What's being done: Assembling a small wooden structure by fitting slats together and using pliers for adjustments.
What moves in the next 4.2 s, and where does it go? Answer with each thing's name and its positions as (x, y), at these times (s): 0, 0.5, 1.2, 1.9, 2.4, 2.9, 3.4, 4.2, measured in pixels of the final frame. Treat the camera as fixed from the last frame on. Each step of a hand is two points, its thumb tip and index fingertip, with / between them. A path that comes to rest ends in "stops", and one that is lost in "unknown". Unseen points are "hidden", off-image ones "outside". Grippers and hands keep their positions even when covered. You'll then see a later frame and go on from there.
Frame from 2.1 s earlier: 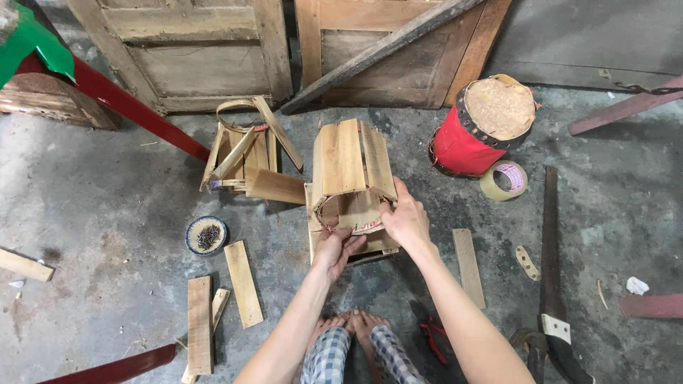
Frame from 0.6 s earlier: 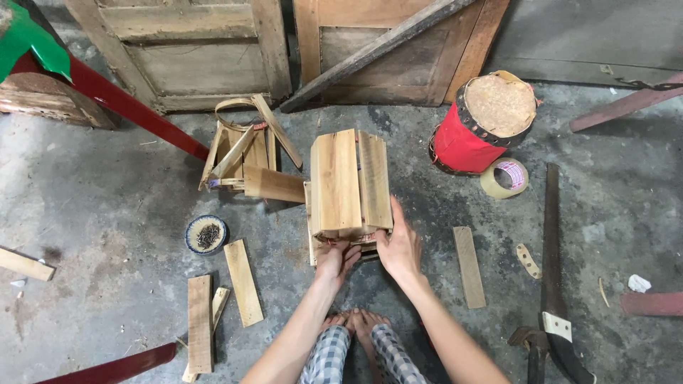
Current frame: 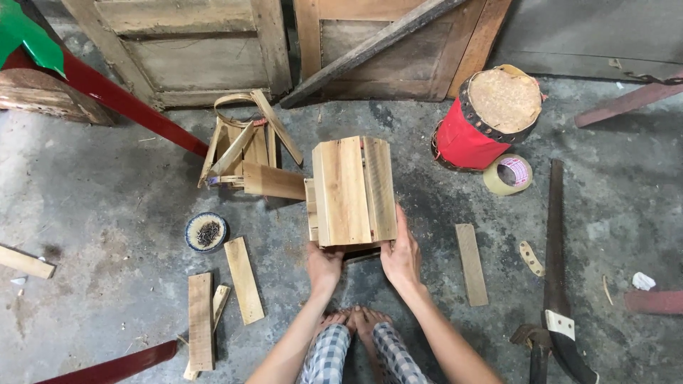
red and black pliers: hidden hidden (431, 325) (380, 280) (374, 269) (371, 268) stops
left hand: (338, 252)/(323, 247) (330, 247)/(320, 216) (329, 251)/(313, 214) (325, 256)/(317, 223) (326, 252)/(321, 220) stops
right hand: (384, 240)/(395, 206) (385, 242)/(398, 208) (424, 339)/(447, 313) (380, 291)/(384, 261) (371, 278)/(378, 249) stops

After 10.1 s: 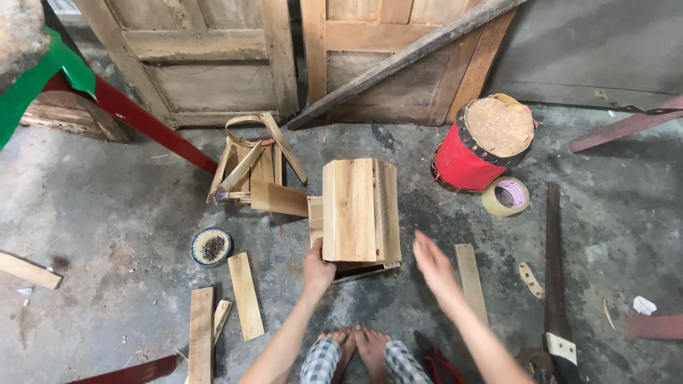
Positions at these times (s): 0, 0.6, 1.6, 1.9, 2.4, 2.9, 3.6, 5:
wooden slat cylinder: (361, 210) (373, 210) (375, 207) (374, 205) (370, 195) (363, 185) (361, 181) (348, 178)
left hand: (328, 264)/(327, 239) (348, 269)/(336, 240) (360, 266)/(345, 244) (357, 268)/(346, 242) (352, 250)/(348, 246) (347, 238)/(339, 231) (349, 227)/(345, 230) (349, 225)/(348, 228)
right hand: (414, 246)/(418, 234) (404, 198)/(404, 193) (397, 203)/(410, 193) (394, 198)/(409, 190) (387, 185)/(408, 177) (380, 177)/(399, 166) (371, 157)/(394, 159) (354, 145)/(371, 143)

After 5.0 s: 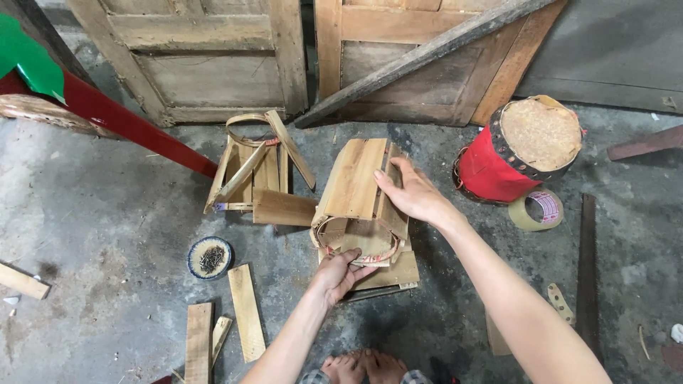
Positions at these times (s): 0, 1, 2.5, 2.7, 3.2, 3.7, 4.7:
wooden slat cylinder: (362, 201) (363, 221) (386, 241) (392, 244) (403, 247) (410, 252) (405, 265)
left hand: (359, 251)/(358, 252) (332, 258)/(339, 248) (324, 219)/(334, 220) (323, 227)/(338, 225) (330, 235)/(340, 233) (340, 260)/(345, 247) (348, 258)/(347, 249)
right hand: (373, 169)/(391, 162) (418, 191)/(415, 192) (443, 279)/(433, 263) (454, 283)/(442, 266) (467, 281)/(453, 264) (475, 284)/(459, 265) (474, 278)/(458, 263)

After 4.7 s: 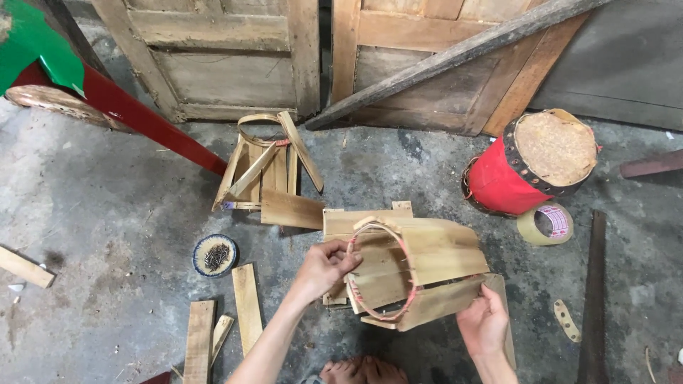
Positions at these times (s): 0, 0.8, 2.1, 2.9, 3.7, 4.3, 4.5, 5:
wooden slat cylinder: (415, 271) (374, 223) (378, 230) stops
red and black pliers: hidden hidden outside outside outside (387, 318) (386, 322) (386, 323)
left hand: (360, 261)/(359, 253) (349, 277)/(349, 270) (362, 306)/(331, 265) (384, 257)/(358, 211) (395, 261)/(357, 211) (399, 265)/(357, 212) stops
right hand: (484, 287)/(469, 271) (400, 160)/(397, 176) (351, 248)/(377, 205) (448, 296)/(441, 274) outside/(369, 361) (382, 330)/(391, 289) (378, 336)/(393, 296) (381, 339)/(396, 297)

